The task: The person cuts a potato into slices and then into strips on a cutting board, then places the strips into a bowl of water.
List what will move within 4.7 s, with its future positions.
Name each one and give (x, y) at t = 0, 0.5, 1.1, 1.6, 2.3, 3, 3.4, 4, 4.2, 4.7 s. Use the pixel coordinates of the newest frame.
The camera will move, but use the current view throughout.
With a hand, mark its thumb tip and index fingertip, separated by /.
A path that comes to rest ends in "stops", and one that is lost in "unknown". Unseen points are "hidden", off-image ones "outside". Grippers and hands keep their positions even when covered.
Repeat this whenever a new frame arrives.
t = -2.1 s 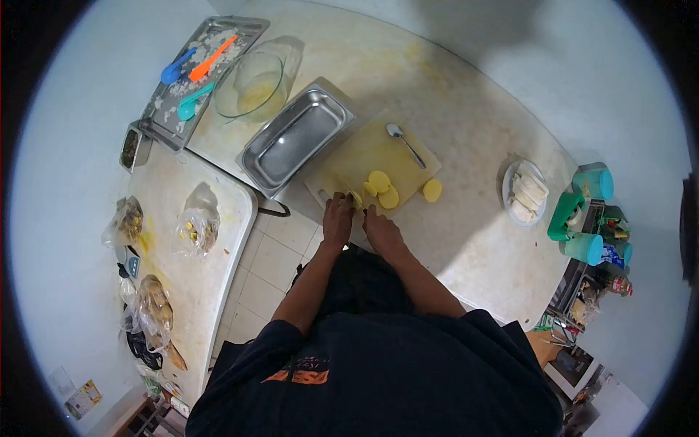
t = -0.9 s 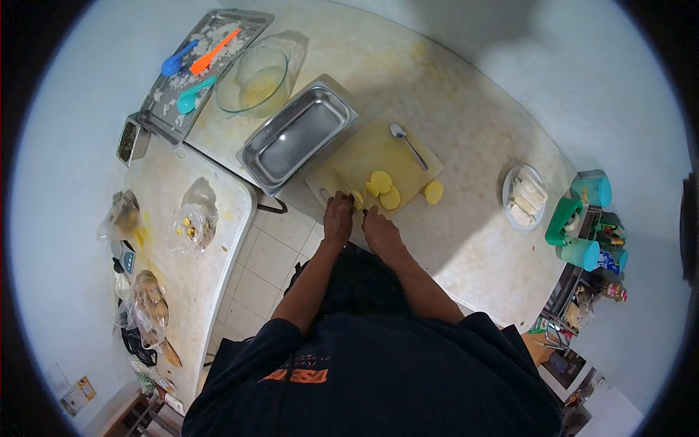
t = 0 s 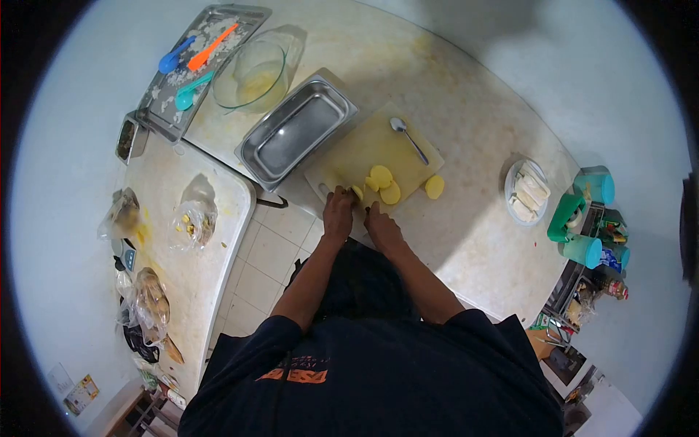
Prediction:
black-handled kitchen knife: (360, 200) (362, 204) (371, 210) (363, 209) (361, 207) (357, 204) (366, 213) (356, 205) stops
right hand: (368, 217)/(376, 212) (369, 221)/(377, 215) (379, 237)/(388, 231) (367, 227)/(375, 221) (367, 227)/(374, 217) (366, 225)/(371, 210) (375, 236)/(381, 223) (363, 227)/(371, 219) stops

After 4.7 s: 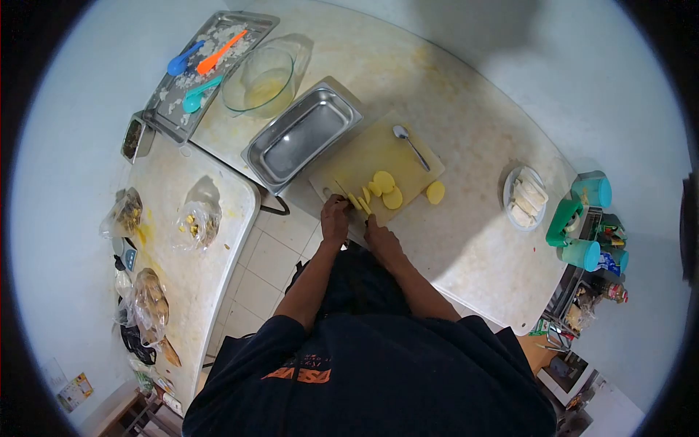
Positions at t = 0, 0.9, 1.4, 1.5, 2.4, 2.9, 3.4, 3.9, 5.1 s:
black-handled kitchen knife: (358, 211) (363, 203) (388, 217) (388, 217) (371, 220) (345, 188) (316, 154) (274, 95) (384, 220)
yellow potato slice: (356, 202) (354, 201) (355, 199) (356, 198) (357, 197) (329, 150) (302, 119) (270, 89) (270, 89)
left hand: (345, 208)/(348, 201) (347, 206)/(349, 200) (349, 200)/(345, 192) (349, 199)/(345, 191) (345, 193)/(344, 187) (323, 183)/(326, 180) (321, 186)/(325, 183) (319, 188)/(322, 184) (354, 186)/(358, 170)
right hand: (367, 232)/(373, 221) (372, 222)/(379, 217) (394, 238)/(403, 235) (395, 240)/(403, 237) (376, 232)/(378, 237) (347, 194)/(348, 201) (319, 157)/(320, 167) (271, 109)/(278, 104) (398, 235)/(395, 238)

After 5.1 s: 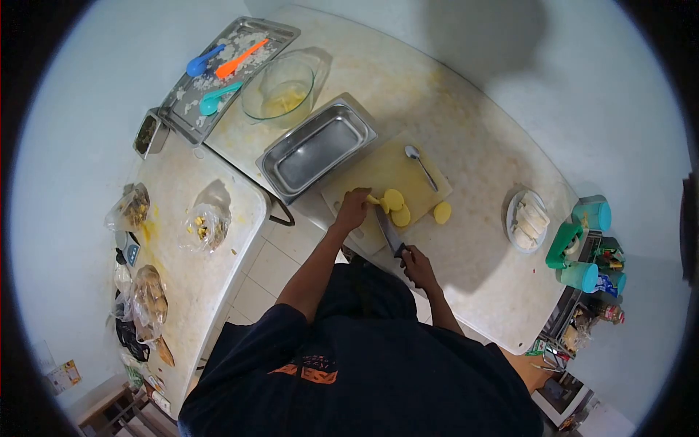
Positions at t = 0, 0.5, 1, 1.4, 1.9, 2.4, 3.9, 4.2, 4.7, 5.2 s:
black-handled kitchen knife: (392, 237) (375, 223) (378, 219) (388, 226) (395, 232) (422, 232) (378, 223) (378, 222) (374, 214) (377, 220)
thin potato strip: (372, 199) (337, 190) (342, 184) (346, 163) (294, 104) hidden hidden hidden hidden hidden
small potato slice: (384, 206) (384, 206) (384, 206) (384, 206) (384, 206) (383, 205) (372, 212) stops
left hand: (365, 202)/(370, 187) (346, 193)/(346, 180) (348, 195)/(342, 183) (350, 173)/(343, 174) (308, 107)/(295, 103) (378, 217)/(387, 211) (367, 216)/(367, 214) stops
right hand: (405, 252)/(401, 254) (387, 233)/(384, 235) (390, 232)/(390, 233) (399, 242)/(398, 243) (406, 251)/(404, 249) (426, 253)/(422, 252) (383, 244)/(390, 242) (386, 244)/(391, 240) (383, 238)/(390, 232) (380, 241)/(388, 237)

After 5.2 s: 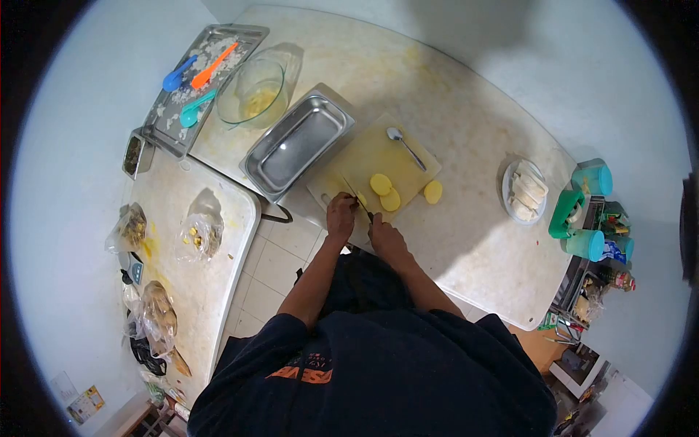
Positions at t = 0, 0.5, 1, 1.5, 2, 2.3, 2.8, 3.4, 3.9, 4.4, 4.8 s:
black-handled kitchen knife: (365, 208) (362, 209) (362, 209) (363, 211) (365, 206) (375, 205) (371, 222) (335, 167) (272, 89) (385, 191) (424, 215)
small potato slice: (360, 200) (360, 200) (360, 201) (360, 200) (357, 201) (359, 201) (357, 200) (315, 138) (260, 99) (260, 99) hidden
left hand: (354, 203)/(352, 201) (351, 201)/(351, 200) (351, 204)/(351, 202) (350, 207)/(352, 203) (349, 207)/(350, 202) (348, 203)/(346, 197) (353, 201)/(349, 195) (299, 167)/(301, 163) (306, 185)/(307, 181) (342, 192)/(341, 187) (383, 198)/(391, 181)
right hand: (371, 228)/(379, 224) (371, 229)/(376, 224) (371, 230)/(376, 226) (375, 233)/(378, 227) (373, 227)/(382, 223) (382, 224)/(390, 219) (382, 232)/(384, 233) (344, 181)/(345, 186) (279, 109)/(283, 97) (391, 215)/(394, 215) (423, 240)/(422, 240)

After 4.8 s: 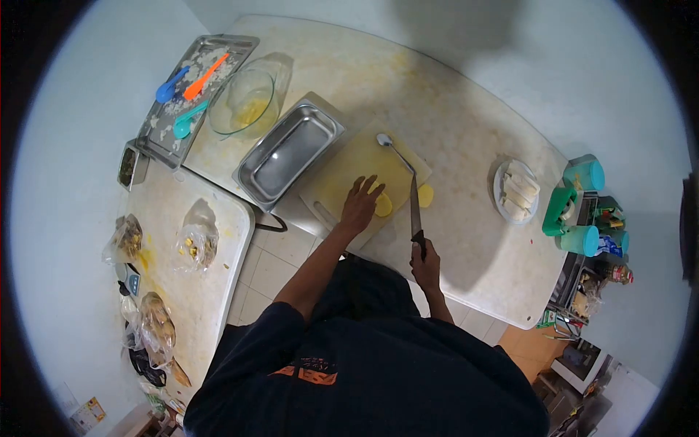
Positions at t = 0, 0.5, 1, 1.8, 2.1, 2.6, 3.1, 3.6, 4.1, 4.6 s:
black-handled kitchen knife: (416, 219) (408, 211) (377, 213) (356, 212) (353, 210) (352, 209) (356, 213) (358, 207) (351, 212) (350, 213)
round potato slice: (375, 191) (348, 192) (343, 197) stops
left hand: (374, 204)/(382, 187) (356, 192)/(342, 187) (347, 207)/(336, 185) (347, 214)/(342, 196) (345, 214)/(341, 196) (345, 214)/(342, 198) (343, 212)/(346, 200) (346, 213)/(340, 195) (341, 213)/(339, 197) (343, 214)/(341, 201)
right hand: (415, 244)/(415, 244) (409, 237)/(411, 235) (384, 237)/(388, 232) (365, 236)/(372, 227) (363, 233)/(370, 229) (362, 232)/(370, 229) (366, 236)/(371, 230) (367, 227)/(375, 223) (359, 235)/(366, 227) (360, 235)/(367, 228)

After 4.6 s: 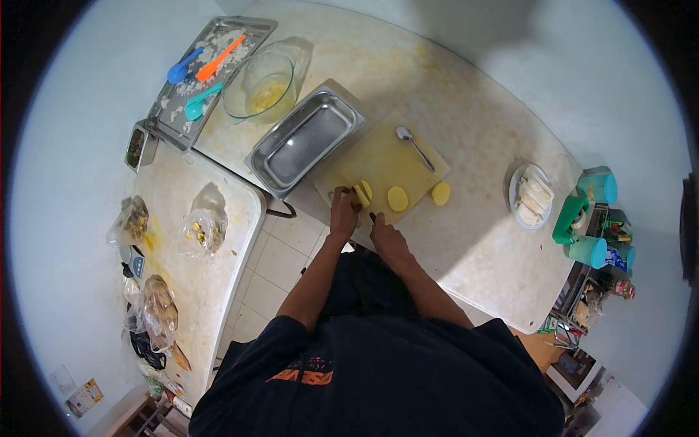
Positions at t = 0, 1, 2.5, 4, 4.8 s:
black-handled kitchen knife: (366, 206) (369, 203) (364, 208) (359, 209) (380, 202)
left hand: (359, 207)/(357, 193) (357, 207)/(354, 191) (351, 205)/(352, 195) (348, 202)/(345, 196) (344, 199)/(342, 196)
right hand: (375, 229)/(381, 223) (377, 224)/(386, 221) (372, 228)/(378, 223) (368, 232)/(374, 225) (389, 224)/(395, 215)

